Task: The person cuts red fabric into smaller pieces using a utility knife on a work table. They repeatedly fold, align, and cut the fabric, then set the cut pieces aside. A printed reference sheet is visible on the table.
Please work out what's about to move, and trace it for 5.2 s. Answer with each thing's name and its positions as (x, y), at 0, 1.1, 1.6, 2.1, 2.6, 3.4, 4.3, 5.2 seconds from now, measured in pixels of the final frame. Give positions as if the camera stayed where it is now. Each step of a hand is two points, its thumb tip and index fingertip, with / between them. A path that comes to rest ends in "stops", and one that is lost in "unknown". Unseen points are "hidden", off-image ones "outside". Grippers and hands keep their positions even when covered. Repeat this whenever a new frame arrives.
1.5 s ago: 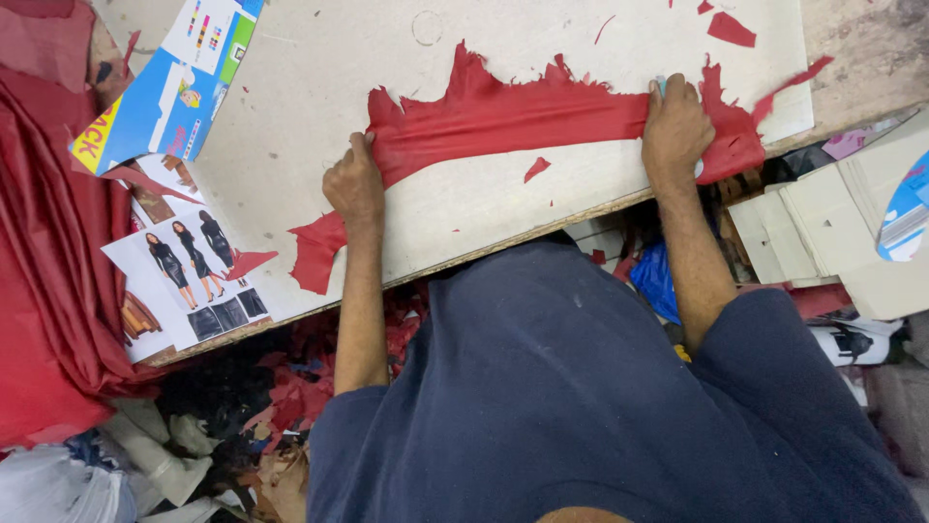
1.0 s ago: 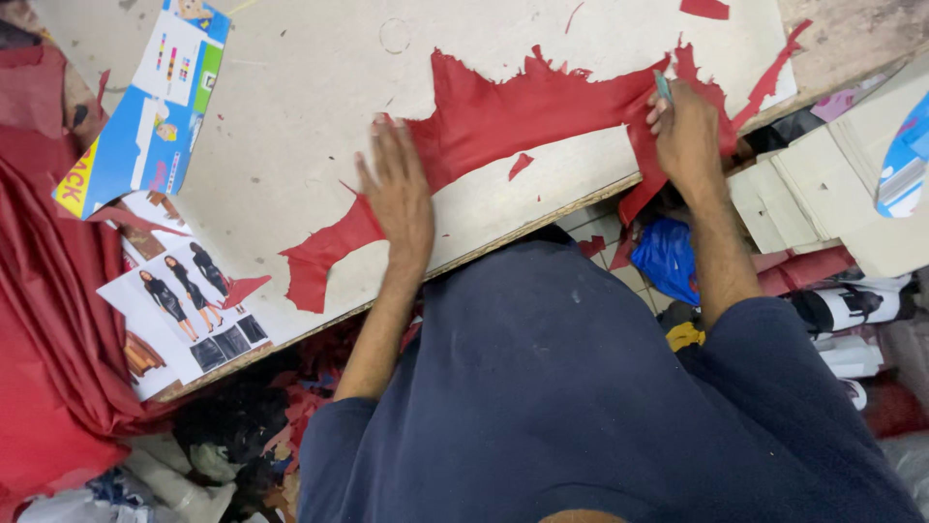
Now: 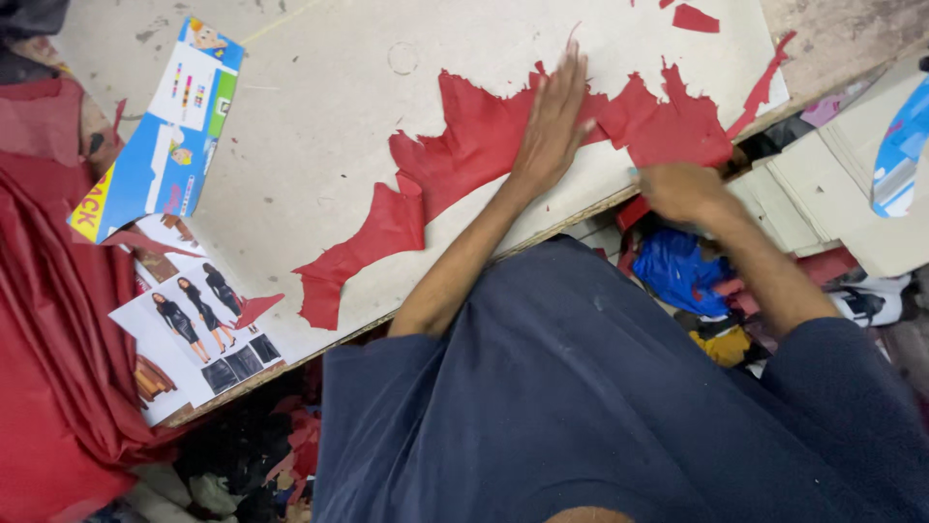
blue utility knife: hidden (735, 78) (464, 149) (520, 167) outside (562, 27) hidden (683, 81)
jagged red fabric strip: (472, 142) (489, 149) (448, 170) (472, 157) (434, 169) (457, 112) (446, 57) hidden
wide red fabric piece: (675, 131) (675, 131) (675, 131) (675, 131) (675, 131) (675, 131) (675, 131) (686, 98)
left hand: (590, 129)/(578, 69) (463, 167)/(458, 111) (443, 140)/(441, 131) (459, 154)/(446, 136) (449, 135)/(442, 132) (519, 15)/(522, 12) (448, 96)/(449, 91) (674, 136)/(661, 74)
right hand: (644, 177)/(651, 175) (661, 91)/(655, 88) (464, 156)/(463, 140) (534, 173)/(525, 159) outside (558, 65)/(532, 32) unknown

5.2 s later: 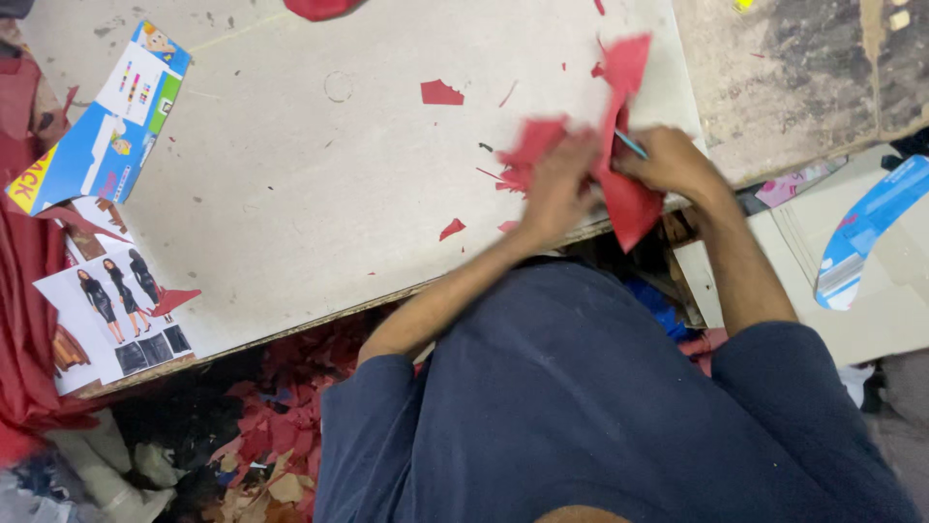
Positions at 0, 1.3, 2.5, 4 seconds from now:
blue utility knife: (631, 145) (431, 124) (500, 72) (455, 57)
wide red fabric piece: (610, 167) (404, 181) (374, 195) (332, 195)
left hand: (606, 199)/(599, 138) (390, 243)/(340, 221) (261, 205)/(244, 201) (252, 188)/(195, 157)
right hand: (628, 163)/(638, 155) (453, 117)/(427, 109) (500, 109)/(505, 97) (449, 73)/(460, 63)

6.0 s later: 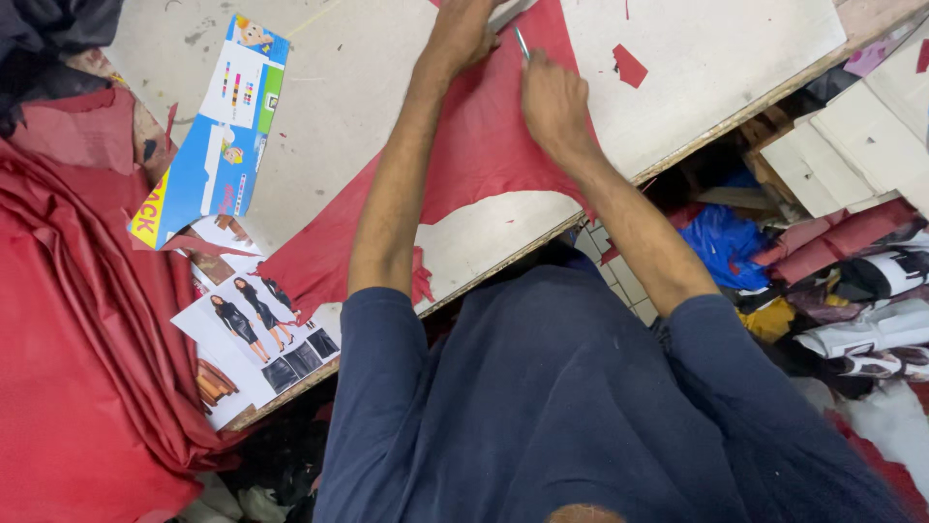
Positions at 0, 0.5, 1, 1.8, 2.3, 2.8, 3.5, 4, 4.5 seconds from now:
blue utility knife: (523, 45) (548, 139) (579, 185) outside (630, 10) hidden hidden (706, 30) (506, 158)
wide red fabric piece: hidden (480, 148) (436, 176) (444, 150) (428, 167) (465, 148) (451, 161) (454, 159) (455, 147)
right hand: (522, 56)/(533, 64) (556, 164)/(559, 160) (613, 185)/(613, 180) outside (646, 24)/(648, 17) outside (633, 224)/(619, 199) (657, 87)/(658, 89) (481, 207)/(467, 207)

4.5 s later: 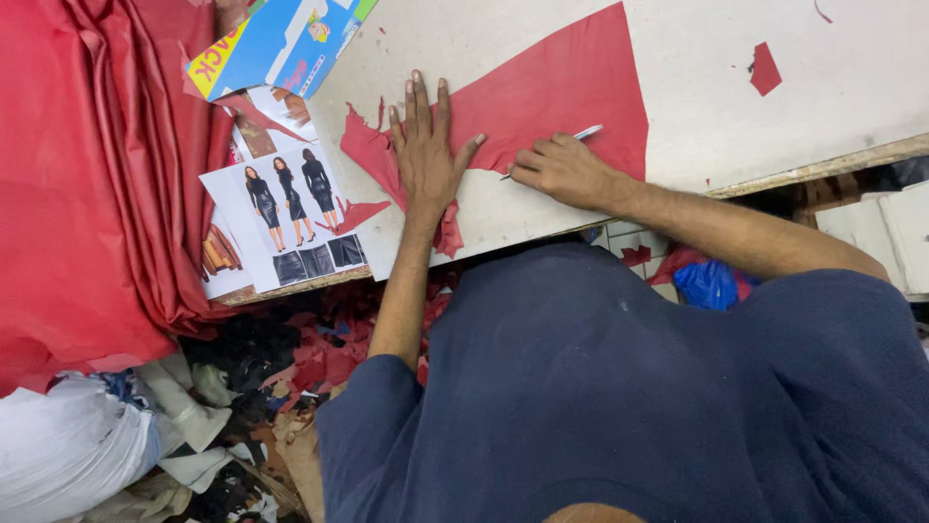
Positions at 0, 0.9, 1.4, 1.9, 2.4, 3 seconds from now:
blue utility knife: (581, 135) (469, 80) (534, 147) (487, 129) (561, 94) (651, 16)
wide red fabric piece: (537, 105) (528, 105) (526, 107) (531, 106) (566, 81) (568, 87)
left hand: (485, 137)/(437, 82) (429, 120)/(402, 77) (437, 119)/(419, 114) (435, 114)/(423, 120) (492, 151)/(481, 97) (502, 96)/(483, 75)
right hand: (537, 175)/(522, 170) (480, 100)/(477, 78) (545, 161)/(542, 150) (502, 161)/(492, 136) (499, 128)/(487, 119) (660, 37)/(657, 4)

